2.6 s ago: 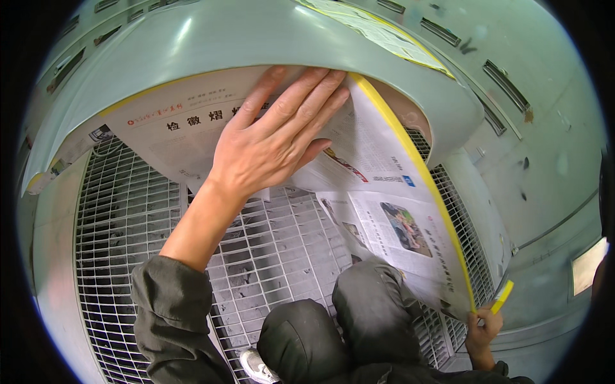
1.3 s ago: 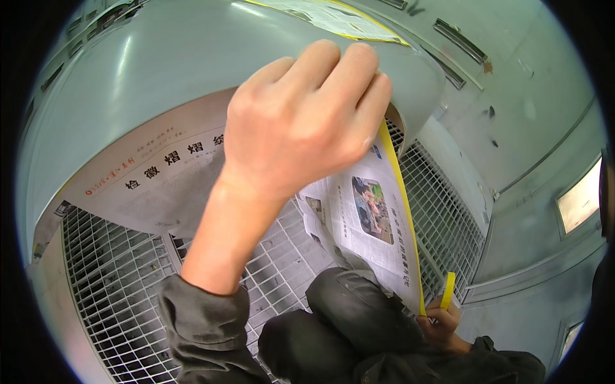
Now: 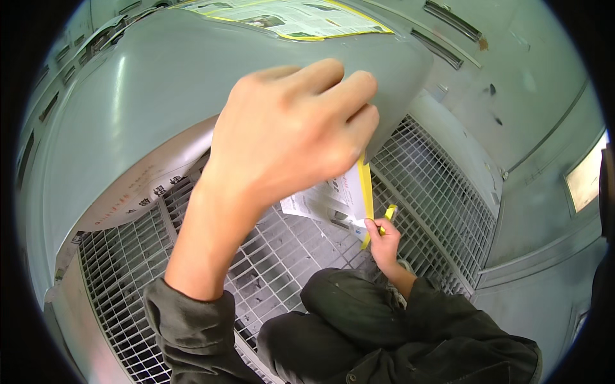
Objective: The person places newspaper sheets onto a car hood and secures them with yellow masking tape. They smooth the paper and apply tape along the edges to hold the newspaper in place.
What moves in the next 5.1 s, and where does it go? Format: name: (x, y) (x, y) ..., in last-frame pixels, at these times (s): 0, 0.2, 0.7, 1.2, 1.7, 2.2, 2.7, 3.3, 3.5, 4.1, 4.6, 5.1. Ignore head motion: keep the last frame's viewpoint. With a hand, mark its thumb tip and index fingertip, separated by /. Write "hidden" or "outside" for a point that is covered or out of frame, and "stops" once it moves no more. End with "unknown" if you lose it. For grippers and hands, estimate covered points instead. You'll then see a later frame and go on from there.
newspaper sheet with yellow taped edge: (332, 197) (299, 128) (195, 157) (338, 175) (380, 139) (363, 159) (352, 195) (380, 172) (380, 167) (389, 136) (365, 170) (370, 144)
yellow masking tape roll: (388, 218) (390, 217) (373, 205) (396, 157) (425, 101) (420, 133) (410, 180) (416, 140) (410, 131) (416, 94) (414, 148) (399, 103)
left hand: (334, 113)/(337, 111) (337, 152)/(326, 154) (354, 172)/(336, 167) (325, 162)/(315, 154) (307, 165)/(308, 143) (316, 174)/(308, 166) (361, 185)/(369, 165) (376, 170)/(378, 159) (369, 165)/(377, 157) (340, 123)/(360, 125) (365, 198)/(386, 188) (365, 129)/(399, 91)
right hand: (364, 222)/(367, 225) (367, 224)/(372, 226) (349, 225)/(358, 224) (370, 171)/(374, 169) (389, 107)/(399, 105) (391, 150)/(399, 146) (383, 203)/(393, 198) (390, 161)/(398, 154) (386, 149)/(393, 143) (401, 91)/(412, 95) (389, 159)/(396, 154) (375, 107)/(386, 106)

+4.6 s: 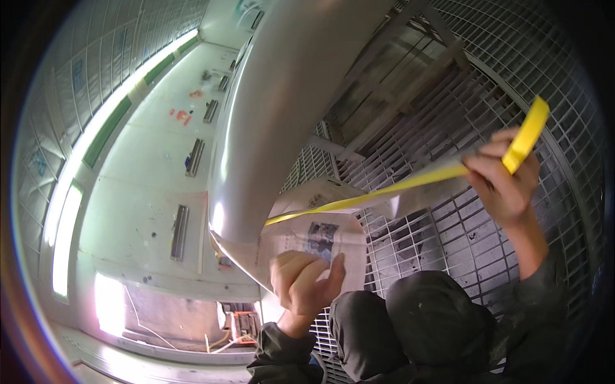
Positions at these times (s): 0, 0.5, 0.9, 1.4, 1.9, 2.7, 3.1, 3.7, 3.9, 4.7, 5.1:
newspaper sheet with yellow taped edge: (332, 226) (367, 174) (392, 148) (395, 147) (404, 128) (403, 119) (400, 109) (412, 122) (408, 125) (388, 137) (310, 222)
yellow masking tape roll: (527, 134) (462, 33) outside (424, 12) outside outside outside outside outside (446, 7) (532, 138)
left hand: (342, 254)/(324, 261) (313, 179)/(264, 144) (258, 166)/(247, 111) (261, 157)/(271, 96) (256, 163)/(260, 102) (267, 164)/(256, 118) (264, 169)/(257, 120) (266, 169)/(258, 121) (263, 173)/(260, 116) (278, 154)/(277, 115) (307, 242)/(296, 240)
right hand: (461, 169)/(472, 159) (410, 74)/(422, 63) (363, 38)/(384, 25) (356, 55)/(378, 38) (380, 2)/outside outside outside outside outside outside (525, 113)/(518, 102)

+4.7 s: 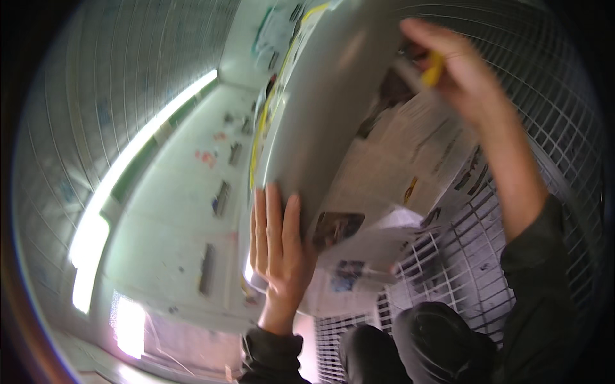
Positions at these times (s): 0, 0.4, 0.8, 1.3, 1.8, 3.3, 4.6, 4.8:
newspaper sheet with yellow taped edge: (380, 202) (324, 268) (324, 254) (363, 231) (363, 231) (302, 250) (279, 279) (304, 255)
yellow masking tape roll: (425, 69) (515, 180) (360, 251) (362, 276) hidden hidden (350, 279) (332, 284)
left hand: (293, 222)/(289, 195) (323, 283)/(313, 282) (308, 245)/(297, 244) (359, 289)/(367, 275) (353, 285)/(339, 270) (273, 270)/(264, 266) (294, 283)/(283, 286) (314, 258)/(318, 257)
right hand: (413, 30)/(404, 34) (506, 158)/(501, 146) (366, 252)/(359, 236) (356, 293)/(331, 246) (378, 295)/(366, 260) (418, 298)/(423, 274) (351, 290)/(350, 279) (325, 290)/(327, 270)

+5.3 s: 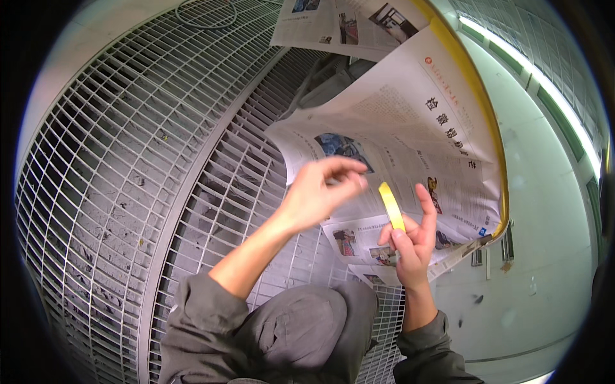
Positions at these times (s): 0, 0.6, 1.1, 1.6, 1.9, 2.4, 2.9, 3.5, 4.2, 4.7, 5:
newspaper sheet with yellow taped edge: (404, 158) (404, 158) (375, 179) (383, 154) (395, 143) (408, 137) (407, 132) (396, 145) stops
yellow masking tape roll: (392, 211) (370, 248) (386, 255) (411, 282) (410, 296) (405, 307) (402, 314) (413, 255) (379, 248) (394, 268) (389, 277)
short yellow tape strip: hidden hidden (247, 217) (353, 38) (372, 45) hidden hidden (354, 43) stops
short yellow tape strip: hidden hidden hidden hidden hidden hidden hidden hidden hidden (358, 80) (378, 58)
left hand: (359, 186)/(361, 171) (354, 245)/(356, 240) (268, 215)/(245, 214) (362, 44)/(348, 32) (371, 38)/(364, 30) (375, 23)/(371, 21) (370, 3)/(364, 3) (372, 151)/(357, 161) (370, 230)/(369, 221) (352, 88)/(337, 76) (381, 58)/(369, 45)
right hand: (397, 231)/(417, 188) (372, 239)/(362, 235) (406, 236)/(395, 237) (428, 271)/(419, 271) (426, 285)/(417, 285) (422, 294)/(409, 306) (418, 303)/(406, 304) (430, 254)/(437, 230) (384, 243)/(380, 233) (417, 251)/(409, 252) (413, 261)/(405, 260)

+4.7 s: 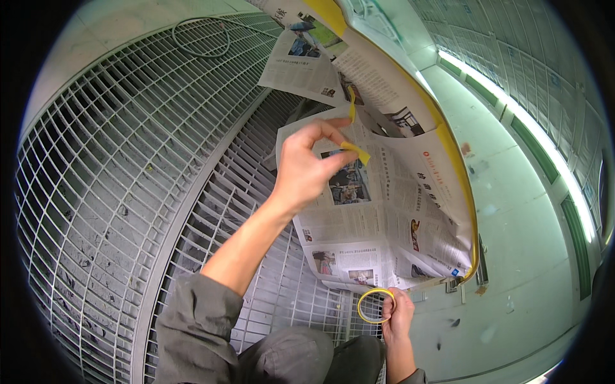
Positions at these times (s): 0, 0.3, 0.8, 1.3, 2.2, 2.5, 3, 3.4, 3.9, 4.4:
yellow masking tape roll: (376, 305) (372, 313) (366, 322) (365, 324) (358, 333) (356, 336) (364, 286) (345, 249) (349, 173) (349, 148)
short yellow tape strip: (357, 152) (375, 127) (360, 123) (346, 120) hidden hidden hidden hidden hidden hidden
left hand: (350, 158)/(339, 147) (378, 128)/(367, 114) (387, 101)/(376, 84) (345, 124)/(339, 107) (392, 99)/(381, 76) (378, 83)/(366, 66) (372, 292)/(366, 280) (351, 238)/(366, 228) (423, 124)/(437, 122) (408, 117)/(376, 109)
right hand: (396, 290)/(389, 291) (393, 298)/(385, 298) (383, 308)/(376, 308) (383, 312)/(375, 311) (376, 322)/(369, 321) (374, 325)/(366, 323) (372, 292)/(379, 267) (344, 241)/(334, 240) (381, 142)/(359, 137) (365, 142)/(351, 125)

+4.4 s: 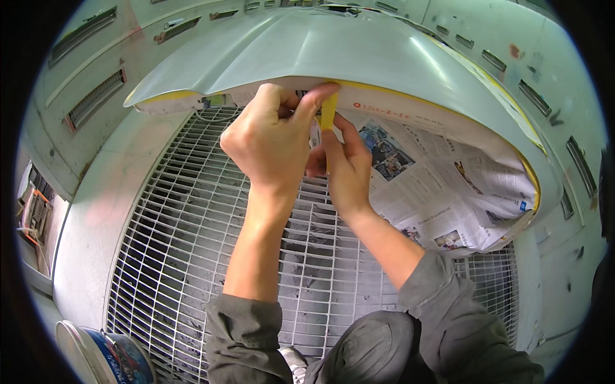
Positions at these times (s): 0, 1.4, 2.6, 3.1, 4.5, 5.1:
newspaper sheet with yellow taped edge: (432, 178) (432, 178) (503, 193) (509, 179) (509, 154) (498, 150)
yellow masking tape roll: (323, 139) (408, 254) (535, 213) (520, 229) (544, 187) (544, 199)
left hand: (327, 88)/(294, 107) (282, 118)/(295, 120) (497, 225)/(525, 206) (508, 211)/(528, 207) (541, 176)/(542, 157) (541, 181)/(534, 166)
right hand: (327, 129)/(318, 119) (413, 229)/(401, 235) (525, 213)/(528, 209) (514, 224)/(518, 224) (536, 188)/(541, 186) (540, 203)/(543, 194)

